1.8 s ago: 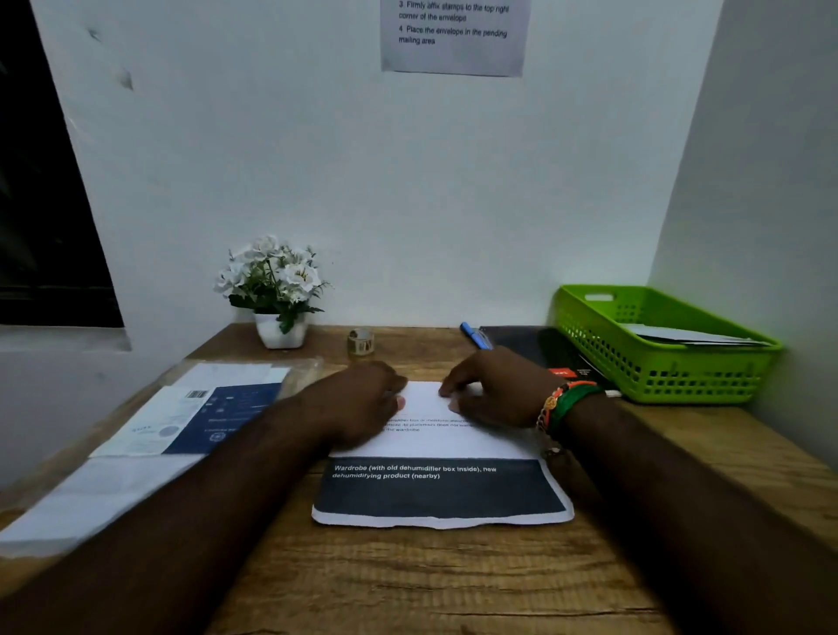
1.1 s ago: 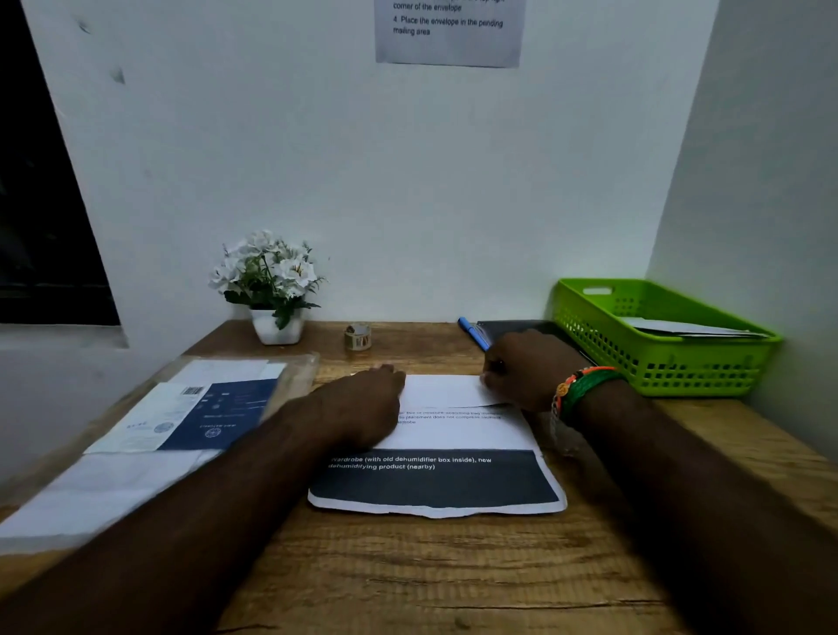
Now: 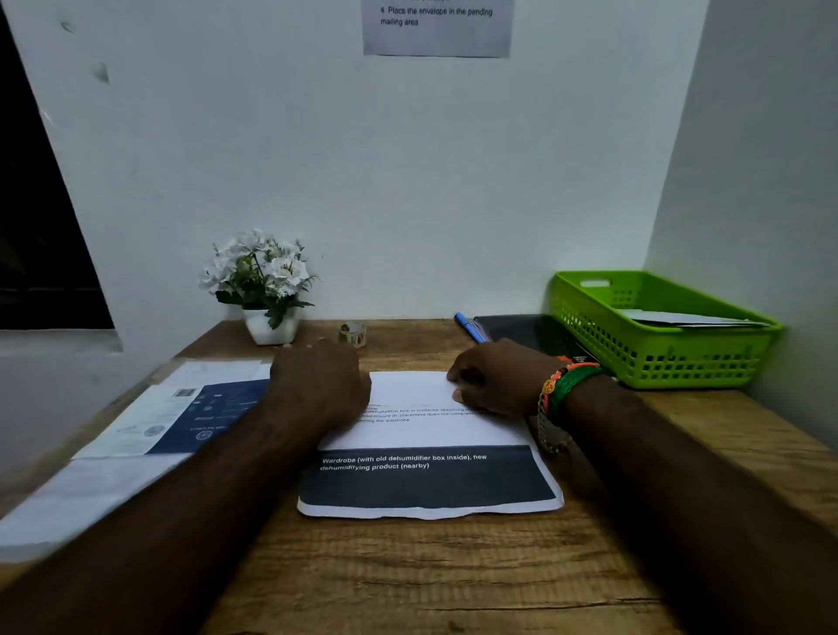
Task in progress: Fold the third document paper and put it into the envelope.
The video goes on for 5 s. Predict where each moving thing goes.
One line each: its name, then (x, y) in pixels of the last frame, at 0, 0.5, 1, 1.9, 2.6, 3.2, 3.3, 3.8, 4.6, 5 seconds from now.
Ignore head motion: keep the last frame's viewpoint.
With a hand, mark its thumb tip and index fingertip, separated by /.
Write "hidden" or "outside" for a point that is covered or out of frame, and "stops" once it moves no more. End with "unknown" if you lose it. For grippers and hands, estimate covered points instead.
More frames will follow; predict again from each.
printed paper document: (431, 441) (429, 439) (429, 438) (428, 410) (424, 394) (416, 399) (410, 400) (422, 400) (415, 398) (421, 401)
left hand: (363, 369)/(346, 365) (427, 391)/(398, 375) (424, 391)/(408, 363) (375, 334)/(366, 336) (356, 304)/(339, 341) (403, 390)/(400, 370) (403, 391)/(399, 368) (392, 396)/(384, 372) (380, 372)/(367, 377) (406, 393)/(393, 367)
right hand: (453, 389)/(448, 373) (456, 381)/(455, 364) (454, 386)/(449, 369) (463, 344)/(469, 343) (508, 349)/(507, 351) (426, 400)/(421, 356) (409, 405)/(414, 364) (462, 372)/(487, 376) (438, 391)/(436, 372) (439, 396)/(442, 359)

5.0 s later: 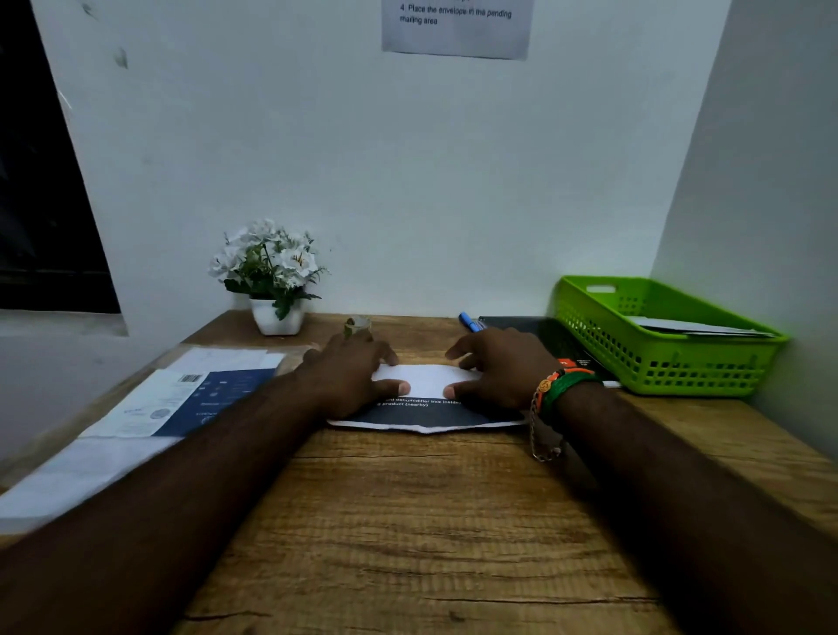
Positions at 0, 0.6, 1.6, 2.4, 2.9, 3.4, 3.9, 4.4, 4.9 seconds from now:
printed paper document: (424, 397) (426, 403) (431, 383) (432, 377) (418, 384) stops
left hand: (410, 387)/(398, 362) (409, 392)/(389, 369) (390, 329)/(387, 331) (378, 326)/(381, 341) (389, 382)/(394, 369) (407, 382)/(406, 363) (405, 387)/(404, 362) (403, 389)/(401, 363) (398, 370)/(383, 375)
right hand: (443, 392)/(447, 356) (444, 401)/(448, 355) (457, 339)/(465, 344) (473, 358)/(483, 350) (455, 402)/(453, 392) (469, 398)/(446, 392) (443, 381)/(440, 377) (442, 378)/(439, 366) (433, 387)/(441, 386)

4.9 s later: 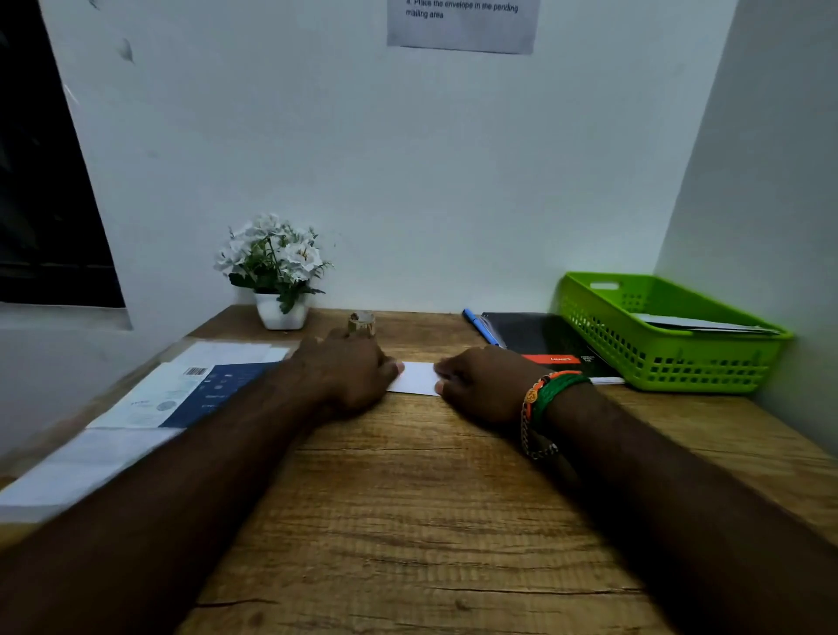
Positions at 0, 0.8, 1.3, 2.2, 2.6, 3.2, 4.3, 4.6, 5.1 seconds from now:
printed paper document: (419, 377) (426, 376) (421, 375) (414, 397) (458, 403) stops
white envelope: (107, 449) (107, 449) (107, 449) (107, 449) (107, 449) (38, 461) (388, 314) (410, 368) (392, 358)
plastic envelope packet with blue label: (179, 401) (179, 401) (179, 401) (179, 401) (179, 401) (134, 409) (122, 447) (150, 444) (165, 421)
left hand: (403, 364)/(387, 370) (422, 389)/(401, 357) (410, 336)/(399, 342) (374, 394)/(375, 378) (46, 471)/(90, 445) (7, 513)/(40, 404) (192, 444)/(207, 356) (126, 516)/(131, 491) (216, 407)/(181, 399)
right hand: (438, 382)/(445, 381) (443, 379)/(447, 359) (447, 338)/(459, 348) (464, 395)/(460, 381) (251, 467)/(237, 440) (77, 464)/(81, 476) (508, 269)/(520, 251) (491, 354)/(507, 347) (479, 342)/(489, 339)

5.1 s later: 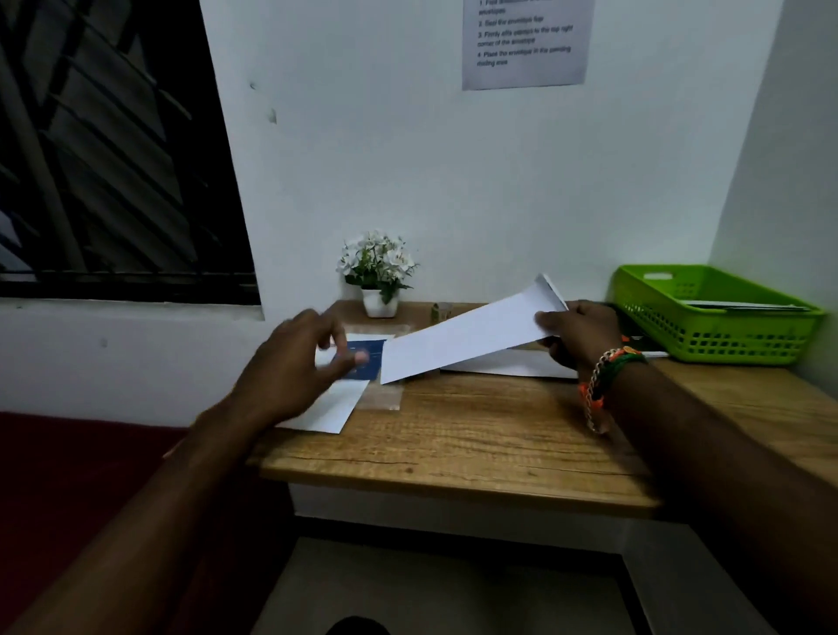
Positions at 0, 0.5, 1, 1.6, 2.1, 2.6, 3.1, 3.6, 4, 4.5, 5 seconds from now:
printed paper document: (513, 364) (513, 364) (513, 364) (513, 364) (513, 364) (513, 364) (513, 364) (513, 364) (513, 364) (524, 365) (568, 281)
white envelope: (471, 334) (473, 329) (460, 331) (460, 331) (455, 338) (459, 337) (455, 338) (451, 340) (444, 338) (420, 324) (408, 318)
left hand: (366, 358)/(345, 352) (505, 356)/(500, 294) (487, 364)/(501, 289) (491, 360)/(504, 287) (516, 363)/(512, 288) (525, 373)/(522, 290) (525, 371)/(519, 304) (520, 371)/(510, 303) (514, 370)/(503, 307) (487, 357)/(476, 292) (479, 343)/(457, 281)
right hand: (539, 320)/(547, 318) (532, 301)/(530, 314) (540, 318)/(533, 328) (547, 313)/(544, 317) (529, 323)/(528, 314) (531, 332)/(524, 326) (527, 325)/(521, 324) (532, 327)/(547, 331) (525, 332)/(539, 340) (550, 367)/(552, 356) (605, 296)/(610, 292)

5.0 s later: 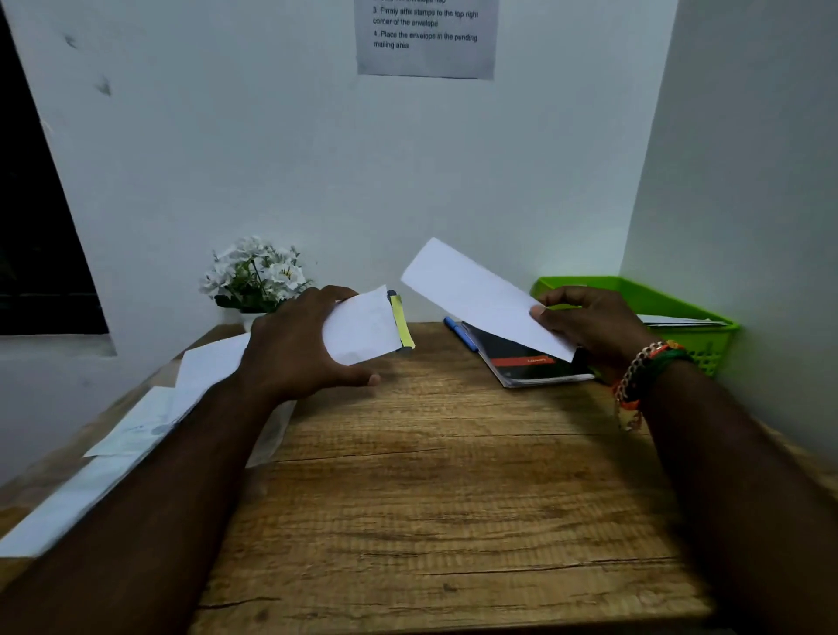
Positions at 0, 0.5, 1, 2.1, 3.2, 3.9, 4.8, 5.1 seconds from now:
printed paper document: (487, 299) (482, 354) (468, 347) hidden hidden hidden hidden hidden
white envelope: (291, 351) (300, 356) (321, 368) (346, 369) (361, 350) (362, 303) (399, 404) (407, 405)
left hand: (385, 380)/(358, 299) (395, 391)/(377, 305) (403, 395)/(402, 310) (434, 388)/(417, 290) (475, 354)/(461, 284) (275, 224)/(267, 231) (338, 361)/(338, 337) (359, 345)/(365, 327)
right hand: (529, 314)/(533, 309) (514, 342)/(510, 338) (500, 310)/(500, 313) (434, 328)/(426, 330) (457, 320)/(470, 312) (448, 348)/(449, 345) (458, 389)/(466, 384) (449, 388)/(454, 387)

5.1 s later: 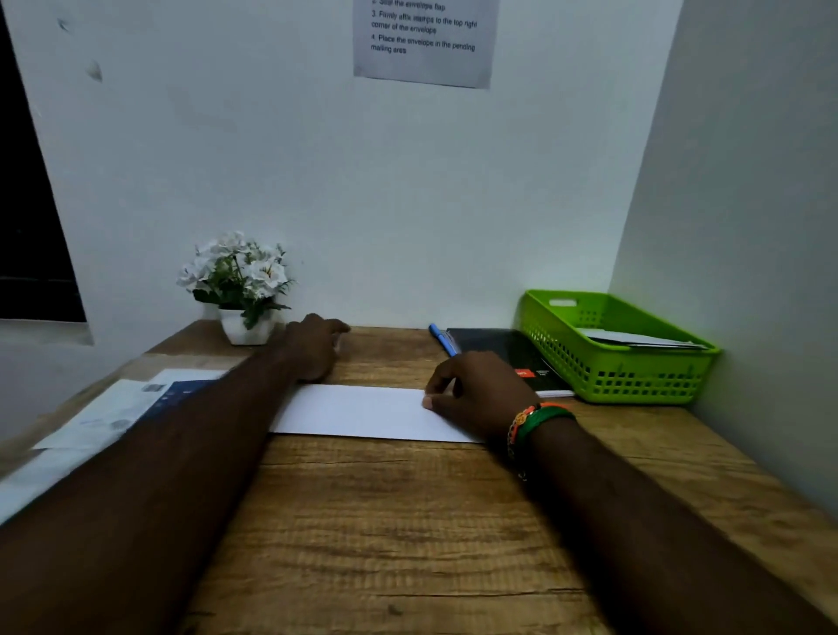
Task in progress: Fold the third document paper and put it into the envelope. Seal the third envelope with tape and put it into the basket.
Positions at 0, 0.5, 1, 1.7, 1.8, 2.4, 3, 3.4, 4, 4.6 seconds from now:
white envelope: (380, 412) (372, 414) (372, 414) (372, 414) (372, 414) (372, 414) (372, 414) (372, 414) (372, 414) (376, 436)
small tape roll: (334, 342) (402, 355) (403, 362) (404, 364) (404, 366) (366, 350) (337, 337) stops
small piece of tape: hidden hidden hidden (418, 343) (423, 341) (452, 344) (428, 337) (429, 344) (456, 356) (460, 400)
left hand: (339, 349)/(347, 330) (401, 380)/(412, 312) (395, 388)/(411, 316) (416, 386)/(412, 333) (418, 389)/(416, 337) (362, 328)/(354, 321) (425, 327)/(425, 347) (419, 334)/(421, 352) (443, 381)/(433, 353) (438, 442)/(437, 397)
right hand: (425, 398)/(431, 397) (430, 349)/(424, 335) (421, 347)/(428, 335) (427, 339)/(435, 345) (434, 333)/(440, 341) (460, 343)/(460, 343) (441, 355)/(438, 343) (449, 358)/(445, 345) (461, 356)/(464, 344) (466, 394)/(466, 397)

